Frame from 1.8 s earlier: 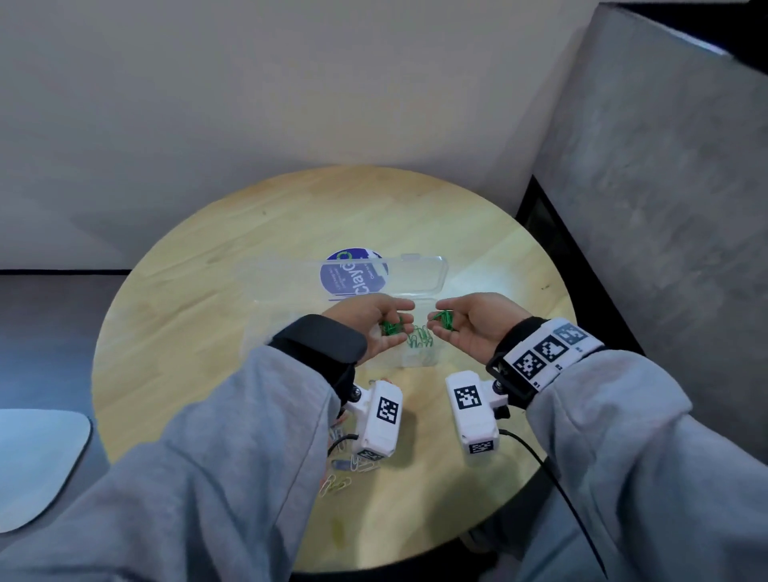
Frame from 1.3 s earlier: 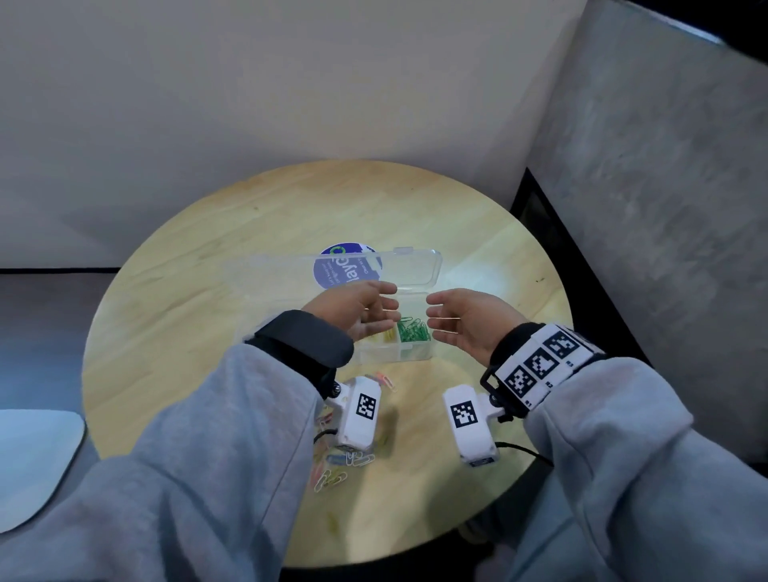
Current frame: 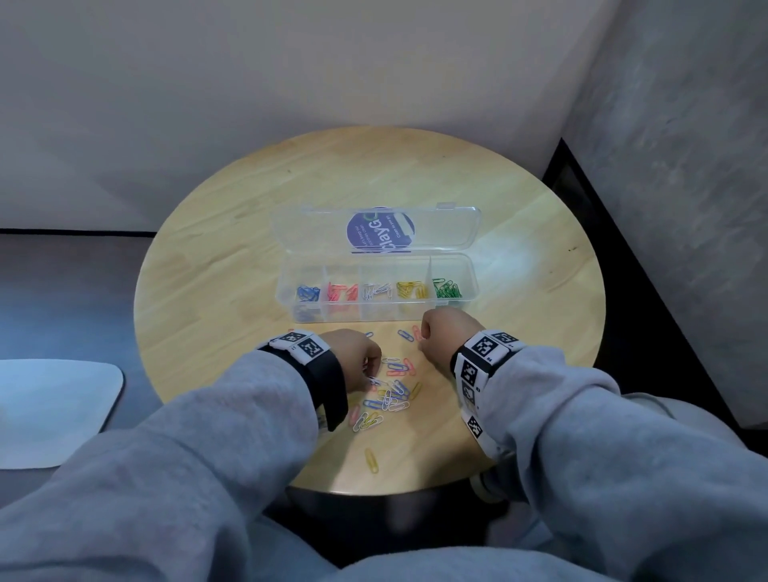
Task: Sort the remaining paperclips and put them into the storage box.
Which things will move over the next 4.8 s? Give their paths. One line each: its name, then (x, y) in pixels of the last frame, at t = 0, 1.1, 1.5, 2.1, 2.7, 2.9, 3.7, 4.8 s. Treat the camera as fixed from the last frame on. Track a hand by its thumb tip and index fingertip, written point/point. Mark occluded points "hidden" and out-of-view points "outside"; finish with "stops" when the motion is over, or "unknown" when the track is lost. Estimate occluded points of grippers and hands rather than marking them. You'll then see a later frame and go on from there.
left hand: (372, 383)/(374, 375) (359, 359)/(348, 345) (347, 351)/(358, 355) (360, 384)/(359, 377) (364, 392)/(362, 387) (362, 384)/(355, 372) (362, 417)/(360, 407) (346, 391)/(348, 381)
right hand: (423, 335)/(426, 336) (423, 366)/(414, 369) (394, 413)/(381, 394) (400, 401)/(390, 398) (402, 396)/(404, 405) (409, 393)/(410, 400) (417, 391)/(412, 391) (396, 425)/(390, 425)

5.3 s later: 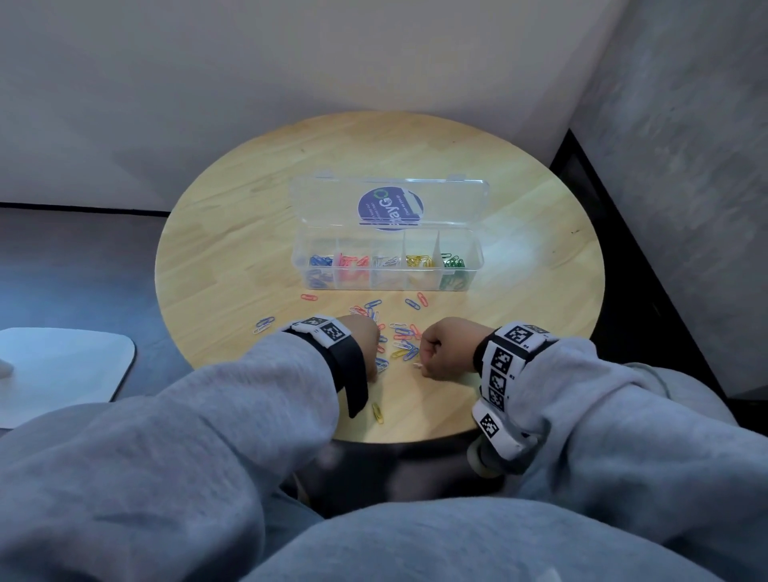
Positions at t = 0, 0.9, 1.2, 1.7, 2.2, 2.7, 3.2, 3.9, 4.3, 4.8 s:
bunch of white paperclips: hidden hidden hidden hidden (318, 327) hidden hidden hidden hidden (317, 304)
left hand: (374, 377)/(365, 363) (360, 372)/(359, 355) (361, 373)/(361, 361) (353, 365)/(347, 359) (332, 325)/(333, 316) (329, 385)/(331, 367) (335, 393)/(331, 372) (330, 382)/(329, 378) (346, 340)/(340, 334) (331, 298)/(327, 286)
right hand: (426, 368)/(430, 367) (445, 325)/(435, 326) (424, 335)/(424, 332) (380, 373)/(376, 363) (393, 365)/(394, 361) (393, 366)/(388, 363) (411, 362)/(416, 359) (429, 333)/(436, 327) (446, 315)/(442, 318) (412, 334)/(426, 329)

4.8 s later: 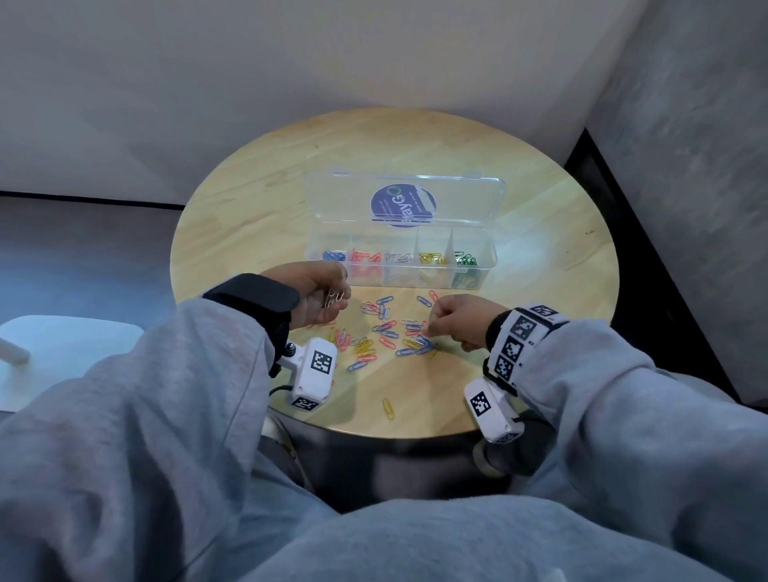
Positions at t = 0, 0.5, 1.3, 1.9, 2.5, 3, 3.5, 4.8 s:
bunch of white paperclips: (332, 298) hidden hidden (310, 310) hidden hidden (345, 310) (362, 302)
left hand: (346, 292)/(343, 280) (351, 322)/(342, 319) (359, 332)/(354, 333) (314, 301)/(321, 303) (346, 344)/(339, 337) (351, 346)/(343, 346) (354, 307)/(343, 305) (376, 288)/(391, 293)
right hand: (424, 331)/(439, 326) (412, 325)/(414, 321) (433, 324)/(427, 315) (374, 309)/(388, 306) (372, 315)/(374, 312) (379, 331)/(381, 327) (400, 306)/(405, 295) (423, 350)/(429, 340)

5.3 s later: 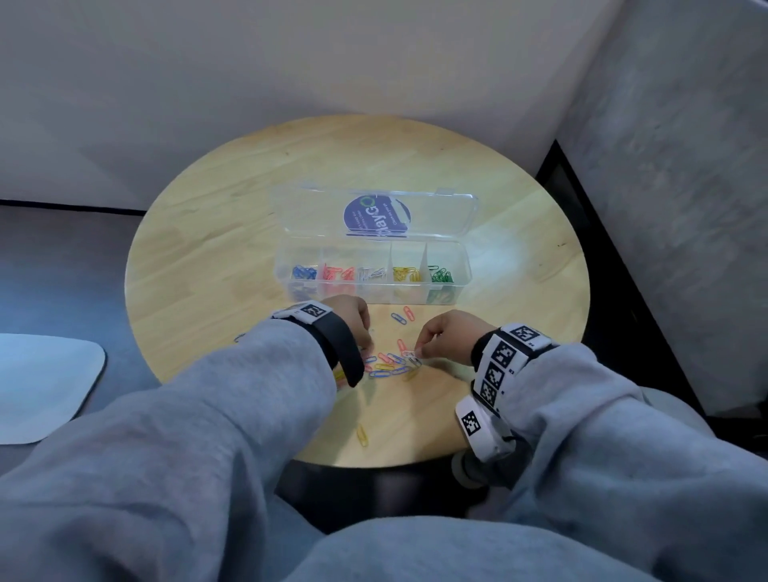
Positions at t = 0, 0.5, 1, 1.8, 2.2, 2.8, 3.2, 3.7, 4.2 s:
bunch of white paperclips: (324, 313) (317, 303) (308, 291) (342, 263) (369, 271) hidden hidden hidden hidden
bunch of white paperclips: hidden (455, 345) (450, 321) (405, 259) (372, 272) hidden hidden hidden hidden
left hand: (367, 344)/(365, 332) (369, 354)/(365, 350) (325, 284)/(333, 281) (351, 243)/(362, 249) (370, 222)/(375, 233) (330, 378)/(329, 368) (345, 397)/(331, 381) (338, 384)/(331, 378) (339, 363)/(349, 362)
right hand: (420, 352)/(416, 354) (438, 338)/(440, 336) (451, 320)/(431, 315) (407, 247)/(390, 247) (394, 242)/(382, 242) (407, 354)/(400, 354) (391, 362)/(379, 361) (405, 354)/(403, 357) (442, 354)/(425, 354)

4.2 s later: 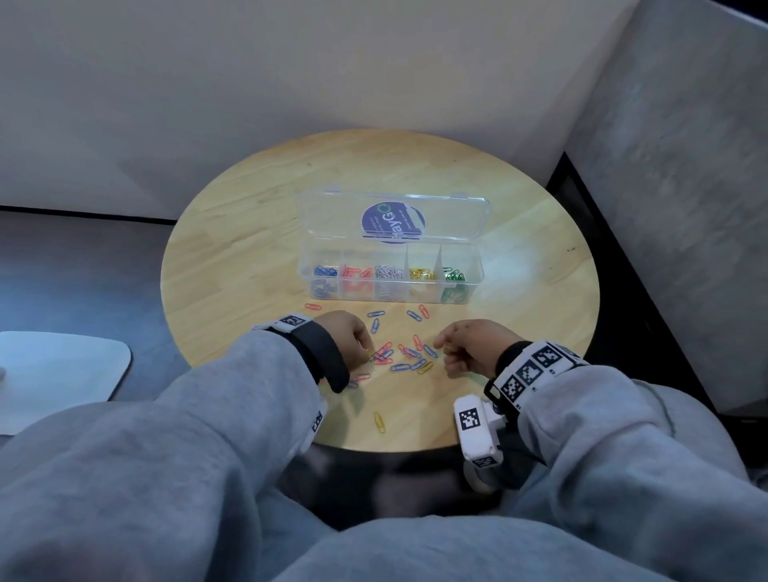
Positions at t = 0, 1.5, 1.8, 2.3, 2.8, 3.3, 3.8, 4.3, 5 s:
bunch of yellow paperclips: (368, 353) hidden hidden hidden (286, 280) (351, 285) (412, 318) hidden hidden
bunch of yellow paperclips: hidden hidden hidden hidden hidden (426, 317) (414, 321) (432, 288) (439, 268)
left hand: (359, 355)/(369, 354) (329, 369)/(313, 362) (329, 359)/(318, 358) (300, 297)/(301, 298) (293, 271)/(306, 272) (353, 248)/(369, 273) (396, 240)/(416, 274) (272, 329)/(260, 331) (279, 345)/(291, 334)
right hand: (457, 347)/(441, 346) (420, 373)/(401, 367) (409, 375)/(403, 383) (390, 400)/(397, 395) (412, 336)/(414, 330) (421, 289)/(408, 307) (417, 293)/(396, 302) (419, 277)/(419, 277) (431, 259)/(428, 254)

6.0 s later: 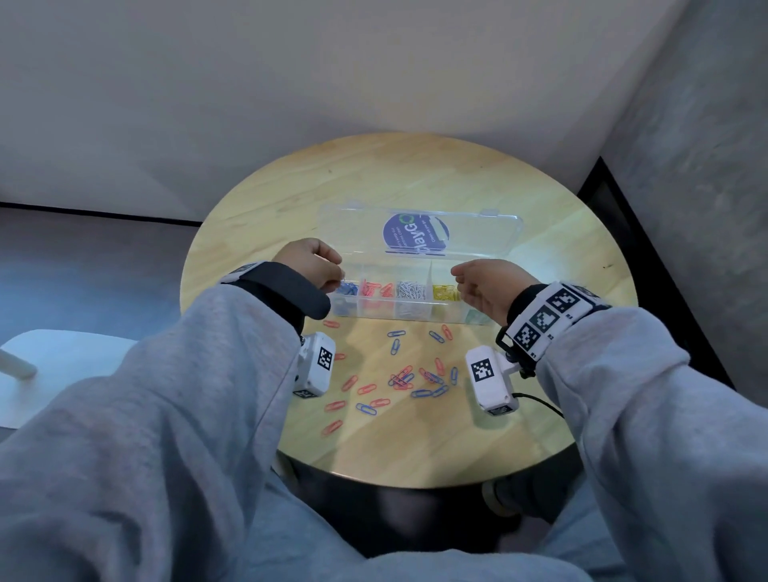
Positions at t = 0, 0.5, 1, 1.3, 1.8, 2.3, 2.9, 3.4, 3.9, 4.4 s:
bunch of red paperclips: hidden hidden hidden hidden hidden hidden (462, 361) (481, 368) hidden hidden
left hand: (338, 273)/(336, 264) (411, 275)/(411, 267) (384, 358)/(390, 346) (396, 379)/(400, 367) (402, 390)/(407, 378) (394, 387)/(394, 384) (384, 340)/(399, 330) (393, 358)/(398, 352) (413, 375)/(406, 370) (412, 367)/(405, 370)
right hand: (456, 277)/(450, 270) (470, 330)/(457, 331) (450, 383)/(442, 370) (449, 380)/(449, 363) (428, 371)/(431, 357) (437, 367)/(438, 367) (464, 354)/(469, 351) (477, 352)/(477, 346) (445, 373)/(442, 369) (446, 365)/(440, 364)

